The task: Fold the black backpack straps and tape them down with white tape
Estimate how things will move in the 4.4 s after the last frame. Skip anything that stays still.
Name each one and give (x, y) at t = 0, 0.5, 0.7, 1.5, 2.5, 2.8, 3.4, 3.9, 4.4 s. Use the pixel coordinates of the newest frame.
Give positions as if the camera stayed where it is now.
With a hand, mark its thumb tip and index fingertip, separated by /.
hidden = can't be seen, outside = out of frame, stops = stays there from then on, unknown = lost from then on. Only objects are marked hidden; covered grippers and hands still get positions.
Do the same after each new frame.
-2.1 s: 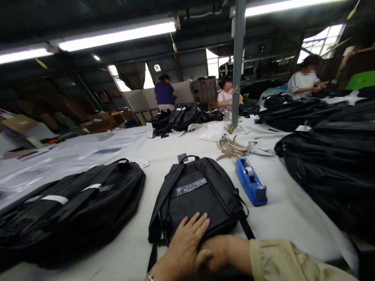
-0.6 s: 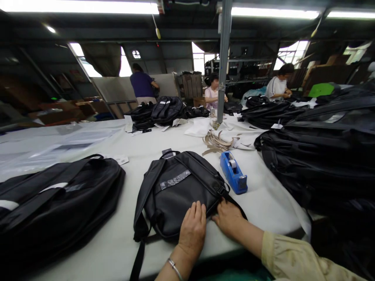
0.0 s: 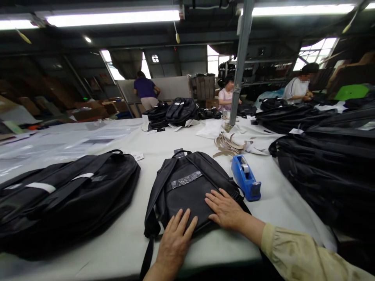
black backpack: (189, 194) (188, 194) (188, 193) (184, 208) (185, 202) (180, 206) (180, 210) (190, 218) (189, 218)
left hand: (186, 232)/(198, 218) (211, 217)/(213, 203) (208, 209)/(217, 197) (220, 176)/(220, 185) (205, 156)/(211, 155) (201, 158)/(207, 156) (199, 156)/(207, 155) (184, 140)/(195, 141) unknown
right hand: (209, 216)/(204, 199) (225, 202)/(219, 196) (233, 202)/(231, 189) (242, 201)/(231, 184) (216, 169)/(215, 175) (212, 173)/(210, 178) (210, 172)/(209, 176) (208, 184)/(203, 167) (204, 173)/(195, 176)

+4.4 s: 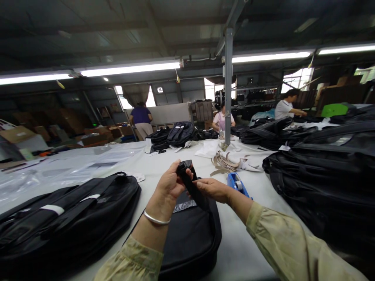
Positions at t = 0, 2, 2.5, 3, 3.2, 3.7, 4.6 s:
black backpack: (185, 230) hidden hidden (177, 217) (177, 223) (178, 227) (179, 229)
white paper strip with brown backing: hidden hidden hidden (235, 217) (230, 215) (220, 212) (206, 230)

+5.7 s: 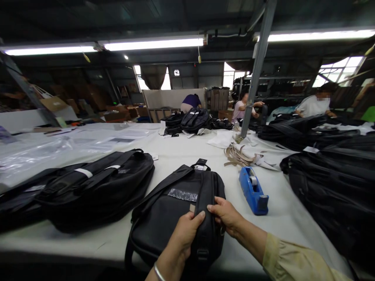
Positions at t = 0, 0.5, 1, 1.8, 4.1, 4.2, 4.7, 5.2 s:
black backpack: (180, 215) (180, 214) (178, 214) (174, 216) (184, 202) (184, 206) (178, 214) (177, 214)
white paper strip with brown backing: (193, 208) (189, 213) (191, 212) hidden (201, 216) (201, 214) (201, 217) (197, 217)
piece of clear adhesive tape: hidden hidden hidden hidden (261, 199) (262, 199) (210, 216) (201, 216)
right hand: (208, 207)/(206, 203) (215, 214)/(214, 214) (205, 209)/(201, 205) (191, 218)/(190, 219) (263, 205)/(262, 208) (265, 206)/(265, 209) (216, 214)/(215, 220) (206, 216)/(208, 222)

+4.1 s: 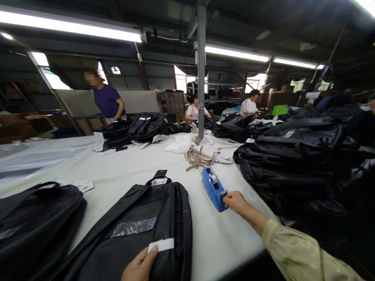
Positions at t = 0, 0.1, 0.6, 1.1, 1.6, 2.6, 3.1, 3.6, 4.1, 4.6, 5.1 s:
black backpack: (138, 238) (136, 244) (128, 260) (127, 262) (127, 262) (129, 259) (131, 262) (132, 254) (165, 231) (167, 230) (166, 225)
white paper strip with brown backing: (162, 245) (163, 243) (165, 246) (161, 247) (162, 248) (156, 244) (168, 243) (162, 248) (194, 199) (191, 202) (191, 202)
piece of clear adhesive tape: (223, 196) (224, 195) (172, 242) (162, 247) (161, 249) (155, 245) (167, 244) hidden hidden hidden hidden
left hand: (160, 244)/(161, 244) (161, 244)/(163, 244) (160, 246)/(166, 244) (160, 246)/(167, 243) (158, 246)/(166, 252) (156, 241)/(163, 243) (172, 237)/(176, 249) (66, 257)/(66, 253) (79, 235)/(87, 230) (137, 199)/(136, 203) (136, 197)/(136, 203)
right hand: (225, 200)/(225, 204) (228, 201)/(227, 204) (179, 237)/(179, 244) (168, 243)/(172, 249) (169, 248)/(170, 250) (159, 245)/(176, 248) (171, 239)/(183, 242) (183, 276)/outside (208, 200)/(207, 193) (132, 246)/(131, 247) (134, 231)/(138, 239)

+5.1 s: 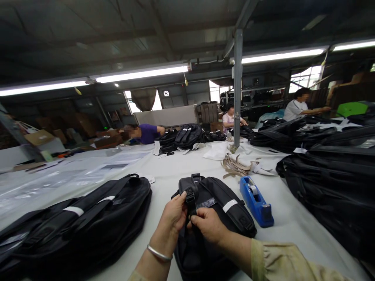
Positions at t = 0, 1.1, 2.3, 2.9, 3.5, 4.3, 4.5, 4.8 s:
black backpack: (211, 220) (211, 224) (207, 232) stops
left hand: (188, 192)/(188, 196) (181, 190)/(180, 196) (168, 175)/(168, 176) (170, 182)/(169, 183) (165, 174)/(167, 171) (164, 172)/(164, 171) unknown
right hand: (189, 217)/(191, 225) (181, 215)/(182, 220) (179, 219)/(181, 224) (171, 223)/(169, 208) (174, 214)/(182, 202) (174, 226)/(182, 234) (180, 216)/(181, 205) (175, 214)/(177, 208)

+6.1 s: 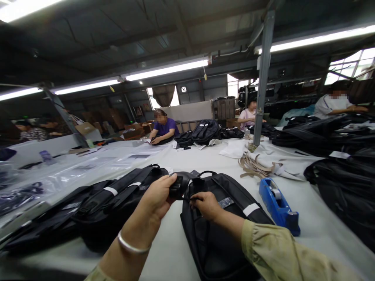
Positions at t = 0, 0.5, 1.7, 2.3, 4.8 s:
black backpack: (224, 222) (223, 227) (224, 226) (225, 226) (227, 230)
left hand: (178, 177)/(178, 178) (195, 251)/(198, 257) (196, 225)/(199, 223) (197, 221)/(203, 222) unknown
right hand: (192, 202)/(189, 203) (202, 214)/(193, 203) (206, 216)/(206, 212) (207, 218)/(205, 216) (190, 212)/(190, 213)

